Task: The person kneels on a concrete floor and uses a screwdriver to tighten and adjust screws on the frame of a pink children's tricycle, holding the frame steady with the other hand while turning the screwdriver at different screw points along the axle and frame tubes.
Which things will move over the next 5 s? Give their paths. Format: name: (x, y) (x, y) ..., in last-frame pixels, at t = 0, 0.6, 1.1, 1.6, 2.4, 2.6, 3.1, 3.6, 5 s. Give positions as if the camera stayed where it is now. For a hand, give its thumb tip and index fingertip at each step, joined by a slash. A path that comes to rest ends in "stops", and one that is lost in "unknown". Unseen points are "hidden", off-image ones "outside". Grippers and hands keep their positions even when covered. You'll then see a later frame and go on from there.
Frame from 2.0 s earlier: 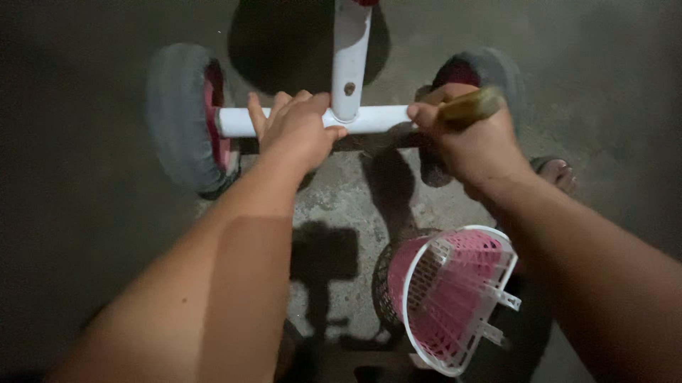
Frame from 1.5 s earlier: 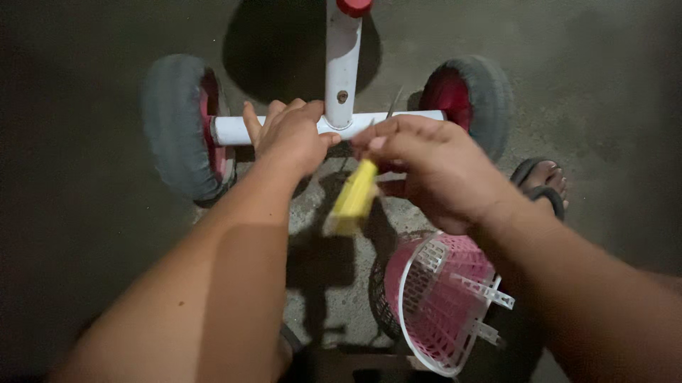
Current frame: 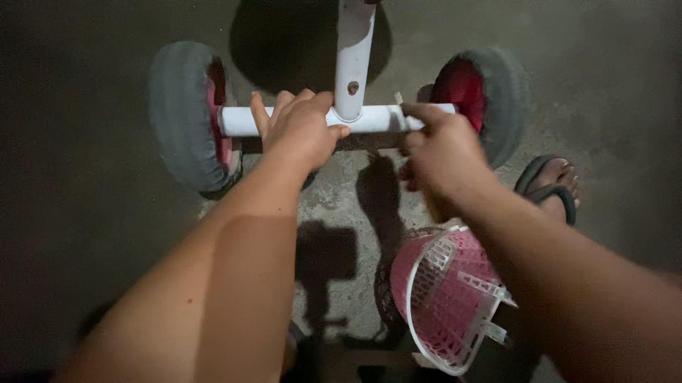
yellow-handled screwdriver: (423, 170) (415, 142) (388, 144) (436, 139) (392, 119) (399, 114) (405, 109) (408, 138) (343, 168)
right hand: (398, 136)/(389, 102) (413, 143)/(393, 110) (390, 151)/(371, 111) (417, 120)/(405, 86) (395, 127)/(368, 94) (398, 123)/(368, 92) (397, 120)/(375, 90) (408, 139)/(388, 130) (347, 146)/(351, 108)

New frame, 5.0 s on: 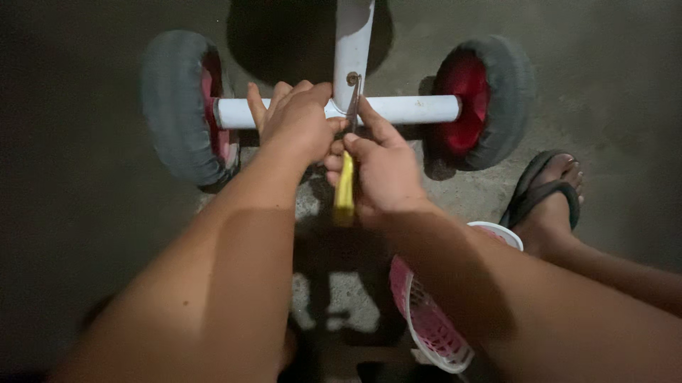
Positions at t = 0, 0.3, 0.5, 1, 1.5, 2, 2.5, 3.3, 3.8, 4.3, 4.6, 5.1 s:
yellow-handled screwdriver: (347, 162) (339, 167) (351, 172) (365, 160) (375, 151) (371, 119) (390, 83) (392, 105) (388, 115) (390, 118) (387, 118) (380, 143)
right hand: (351, 139)/(355, 100) (336, 142)/(336, 105) (348, 138)/(346, 98) (363, 140)/(357, 102) (366, 138)/(357, 100) (375, 121)/(360, 96) (388, 102)/(386, 86) (404, 119)/(380, 84) (398, 120)/(378, 92) (395, 122)/(379, 97) (386, 119)/(374, 95) (370, 106)/(356, 113)

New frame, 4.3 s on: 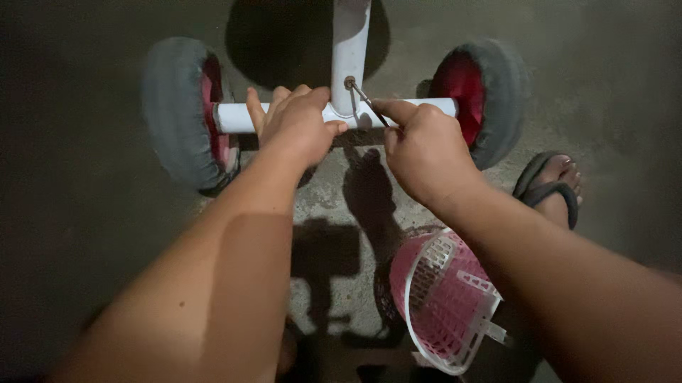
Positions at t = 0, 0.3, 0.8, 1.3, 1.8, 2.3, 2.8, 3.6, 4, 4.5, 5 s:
yellow-handled screwdriver: (388, 128) (385, 128) (378, 153) (378, 145) (379, 149) (379, 146) (376, 117) (390, 142) (378, 109) (381, 110) (377, 120)
right hand: (393, 132)/(377, 107) (384, 129)/(373, 105) (368, 116)/(354, 123) (368, 117)/(357, 124) (367, 112)/(348, 118) (368, 112)/(355, 116) (377, 120)/(362, 90) (374, 121)/(359, 108) (383, 110)/(359, 90) (384, 111)/(362, 93) (387, 121)/(360, 101)

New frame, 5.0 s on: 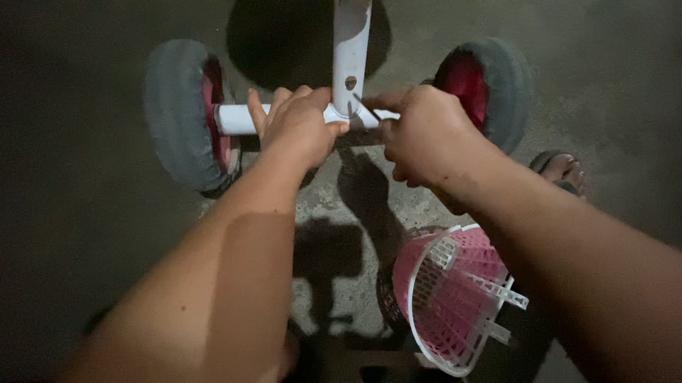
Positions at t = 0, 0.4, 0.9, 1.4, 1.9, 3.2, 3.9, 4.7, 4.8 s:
yellow-handled screwdriver: (382, 122) (385, 112) (385, 112) (391, 141) (421, 160) (399, 140) (381, 144) (401, 89) (403, 95)
pink and white tricycle: (351, 70) (354, 65) (355, 66) (358, 63) (360, 79) (356, 101) (356, 101) (344, 111) (346, 114)
left hand: (347, 126)/(335, 107) (348, 124)/(337, 106) (349, 123)/(338, 101) (349, 123)/(338, 100) (350, 133)/(340, 109) (325, 49)/(294, 57) (214, 14)/(155, 40) (236, 145)/(172, 162) (231, 141)/(184, 157)
right hand: (391, 124)/(365, 104) (384, 110)/(361, 91) (391, 104)/(365, 72) (373, 110)/(356, 92) (406, 156)/(395, 139) (389, 152)/(391, 142) (353, 146)/(361, 135) (386, 27)/(374, 42) (375, 34)/(361, 51)

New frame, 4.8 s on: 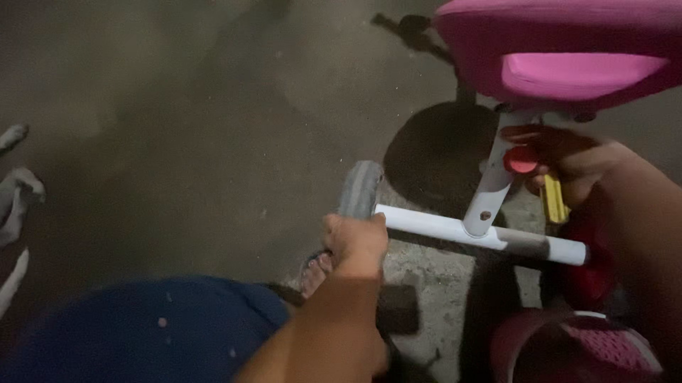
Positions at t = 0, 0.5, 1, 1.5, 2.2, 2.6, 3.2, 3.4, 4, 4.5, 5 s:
yellow-handled screwdriver: (552, 188) (529, 185) (582, 190) (584, 205) (590, 233) (530, 226) (459, 234) (466, 236) (467, 234) stops
pink and white tricycle: (489, 202) (482, 197) (520, 194) (525, 199) (536, 192) (528, 185) (507, 175) (502, 177) (499, 180) (498, 179) (489, 184)
left hand: (380, 216)/(336, 221) (377, 206)/(337, 214) (395, 179)/(351, 166) (403, 178)/(358, 160) (454, 183)/(457, 119) (539, 257)/(523, 220) (462, 242)/(444, 220) (464, 246)/(448, 232) (471, 242)/(450, 236) (469, 249)/(451, 241) (474, 250)/(448, 235)
right hand: (526, 129)/(507, 142) (507, 134)/(490, 128) (578, 133)/(562, 134) (575, 137)/(573, 146) (662, 186)/(617, 193) (555, 203)/(525, 207) (509, 245)/(522, 209) (503, 248)/(515, 215) (501, 249)/(510, 226) (500, 248)/(507, 224) (493, 252)/(500, 224)

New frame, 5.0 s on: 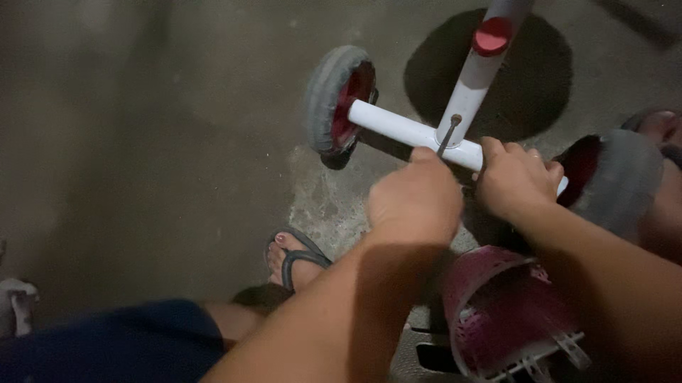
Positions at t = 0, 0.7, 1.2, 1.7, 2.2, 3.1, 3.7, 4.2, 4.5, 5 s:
yellow-handled screwdriver: (439, 156) (439, 151) (438, 152) (430, 152) (427, 162) (423, 167) (431, 162) (425, 161) (432, 159) (437, 160)
pink and white tricycle: (461, 107) (458, 103) (453, 106) (448, 106) (458, 119) (459, 125) (454, 117) (454, 117) (461, 116) (463, 116)
red plastic tube cap: (492, 37) (492, 37) (492, 37) (492, 37) (492, 37) (508, 71) (494, 58) hidden hidden hidden
left hand: (446, 173)/(420, 165) (456, 176)/(423, 171) (452, 164)/(437, 184) (442, 156)/(436, 178) (442, 169)/(422, 179) (441, 173)/(420, 185) (441, 178)/(447, 175) (442, 167)/(433, 186) (450, 164)/(440, 185) (452, 162)/(443, 192)
right hand: (478, 177)/(482, 147) (476, 173)/(481, 151) (473, 172)/(477, 146) (478, 155)/(483, 131) (461, 57)/(491, 59) (475, 63)/(479, 55) (478, 79)/(498, 63) (529, 54)/(540, 51) (498, 49)/(511, 51) (498, 43)/(497, 48)

